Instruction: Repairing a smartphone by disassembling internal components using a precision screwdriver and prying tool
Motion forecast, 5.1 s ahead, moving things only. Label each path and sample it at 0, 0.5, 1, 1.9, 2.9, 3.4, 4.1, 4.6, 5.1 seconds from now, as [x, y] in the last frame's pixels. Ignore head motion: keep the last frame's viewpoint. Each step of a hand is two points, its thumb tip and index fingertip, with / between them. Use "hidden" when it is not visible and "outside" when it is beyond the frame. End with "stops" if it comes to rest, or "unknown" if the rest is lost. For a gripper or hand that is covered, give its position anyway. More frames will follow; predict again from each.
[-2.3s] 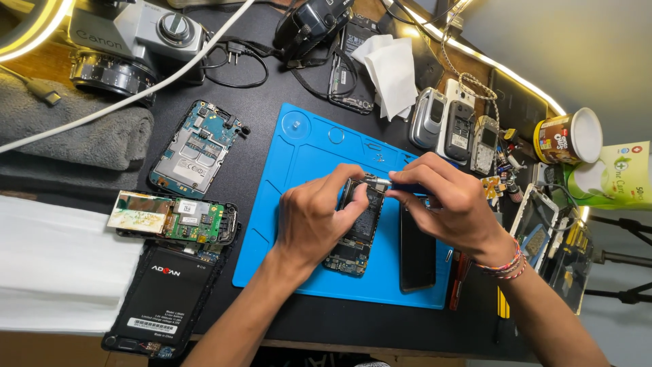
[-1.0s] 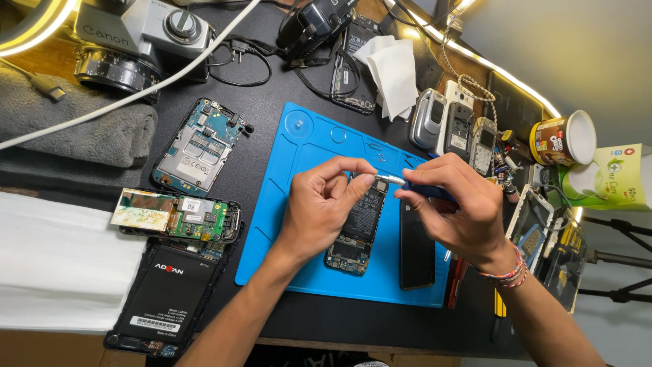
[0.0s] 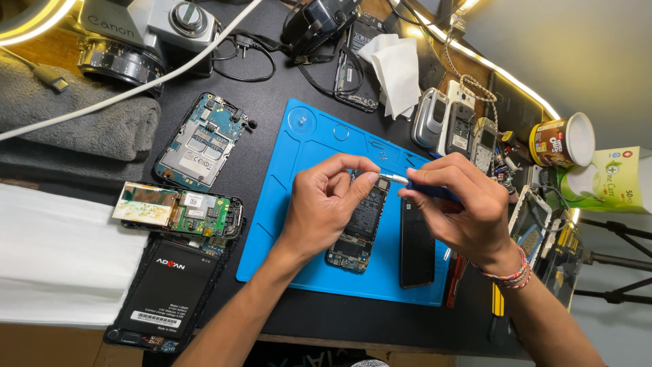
blue precision screwdriver: [425, 188] [402, 172] [392, 173] [375, 173] [373, 172] [373, 173] [372, 174] [365, 176] [357, 175]
left hand: [374, 177]/[376, 169] [329, 178]/[339, 172] [372, 222]/[362, 176] [371, 226]/[354, 177] [370, 224]/[355, 177] [371, 225]/[354, 179] [379, 226]/[353, 179] [375, 229]/[353, 180] [374, 229]/[348, 189]
right hand: [404, 183]/[408, 174] [403, 169]/[392, 165] [396, 170]/[382, 169] [381, 171]/[371, 172] [380, 174]/[370, 173] [382, 174]/[368, 172] [372, 180]/[366, 165] [380, 166]/[371, 164] [355, 179]/[378, 178]

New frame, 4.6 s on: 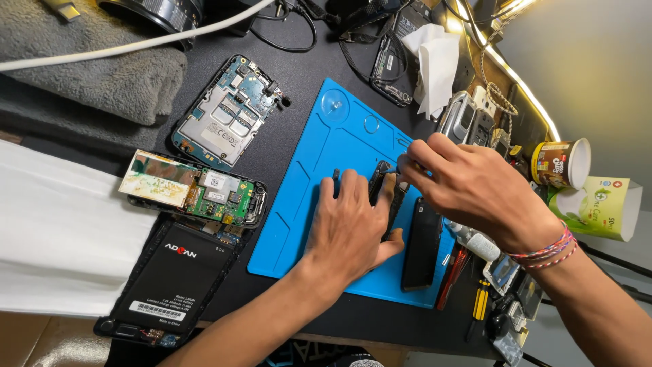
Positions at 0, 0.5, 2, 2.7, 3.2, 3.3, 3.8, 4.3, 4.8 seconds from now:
left hand: [401, 230]/[388, 177] [399, 229]/[381, 185] [404, 229]/[385, 183] [404, 222]/[391, 183] [416, 220]/[394, 190] [414, 220]/[394, 191] [424, 228]/[403, 195] [419, 229]/[409, 188] [422, 229]/[414, 187]
right hand: [423, 167]/[412, 163] [392, 177]/[418, 179] [396, 176]/[412, 166] [408, 172]/[417, 175] [406, 171]/[417, 174] [403, 170]/[417, 175] [421, 174]/[425, 176] [420, 180]/[431, 180] [428, 177]/[432, 181]

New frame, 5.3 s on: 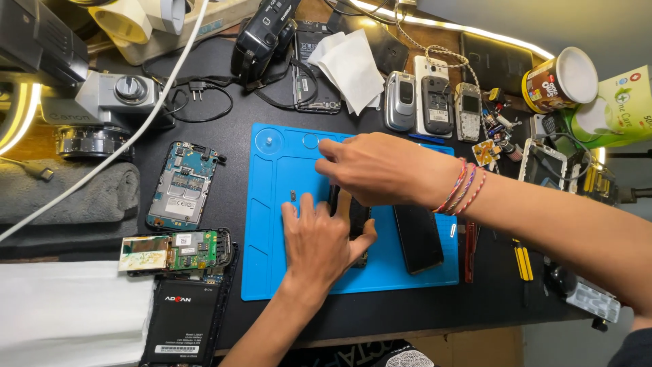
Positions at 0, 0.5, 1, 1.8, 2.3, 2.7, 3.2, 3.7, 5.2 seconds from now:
blue precision screwdriver: hidden hidden hidden hidden hidden hidden hidden [374, 174] [425, 159]
left hand: [378, 226]/[345, 198] [377, 222]/[344, 198] [374, 219]/[344, 198] [374, 221]/[343, 205] [379, 226]/[347, 196] [381, 225]/[348, 206] [381, 225]/[351, 203] [383, 230]/[365, 194] [375, 165]/[380, 156]
right hand: [342, 177]/[335, 173] [347, 178]/[337, 174] [341, 184]/[349, 173] [352, 173]/[356, 176] [357, 184]/[353, 181] [356, 171]/[355, 181] [351, 176]/[361, 182] [368, 181]/[372, 167] [411, 163]/[417, 155]

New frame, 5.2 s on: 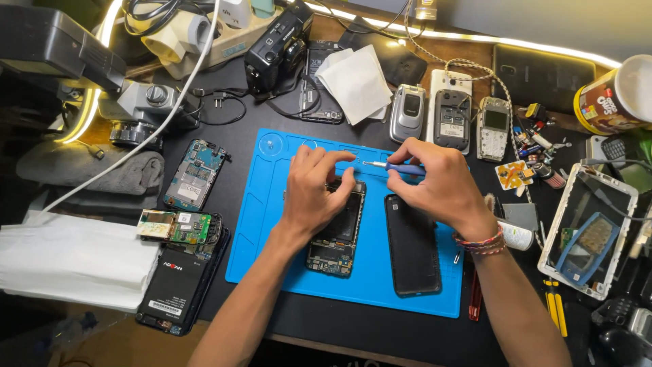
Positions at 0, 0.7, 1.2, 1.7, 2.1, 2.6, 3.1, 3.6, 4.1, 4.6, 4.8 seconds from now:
blue precision screwdriver: [403, 168] [407, 161] [390, 163] [400, 158] [394, 164] [394, 168] [391, 172] [369, 187] [374, 182] [381, 173] [382, 175]
left hand: [350, 170]/[354, 161] [355, 161]/[355, 160] [357, 162]/[359, 167] [355, 164]/[356, 163] [361, 166]/[362, 166] [357, 169]/[353, 173] [324, 173]/[330, 169] [318, 182]/[323, 178] [335, 186]/[334, 179] [333, 172]/[337, 172] [338, 175]/[339, 167]
right hand: [388, 172]/[394, 163] [392, 167]/[393, 156] [366, 165]/[371, 169] [378, 161]/[377, 162] [368, 160]/[368, 168] [364, 164]/[362, 173] [370, 177]/[372, 166] [362, 190]/[359, 183] [364, 188]/[364, 181] [365, 177]/[365, 167] [368, 180]/[362, 169]

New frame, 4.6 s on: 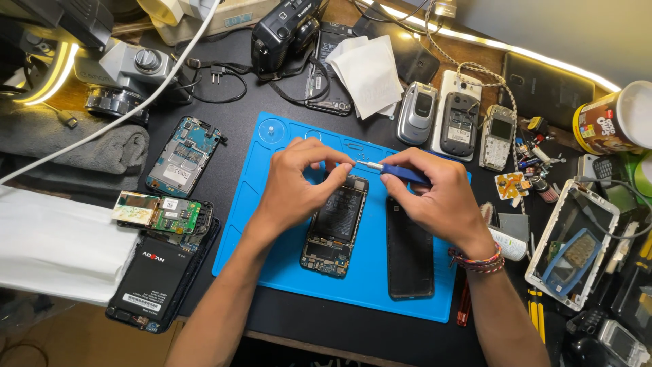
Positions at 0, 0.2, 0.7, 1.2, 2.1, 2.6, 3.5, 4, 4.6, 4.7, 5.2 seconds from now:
blue precision screwdriver: [399, 172] [402, 175] [403, 181] [403, 178] [400, 174] [402, 175] [401, 188] [397, 182] [408, 185] stops
left hand: [349, 167]/[353, 167] [356, 170]/[358, 163] [363, 173]/[356, 162] [359, 167]/[360, 160] [370, 181]/[370, 176] [367, 178]/[366, 181] [354, 164]/[354, 165] [352, 159]/[354, 159] [355, 164]/[358, 168] stops
right hand: [381, 176]/[382, 165] [387, 179]/[382, 167] [387, 182]/[381, 172] [387, 179]/[382, 170] [375, 175]/[368, 185] [372, 175]/[373, 185] [378, 185]/[364, 173] [384, 192]/[364, 164] [390, 180]/[385, 168] stops

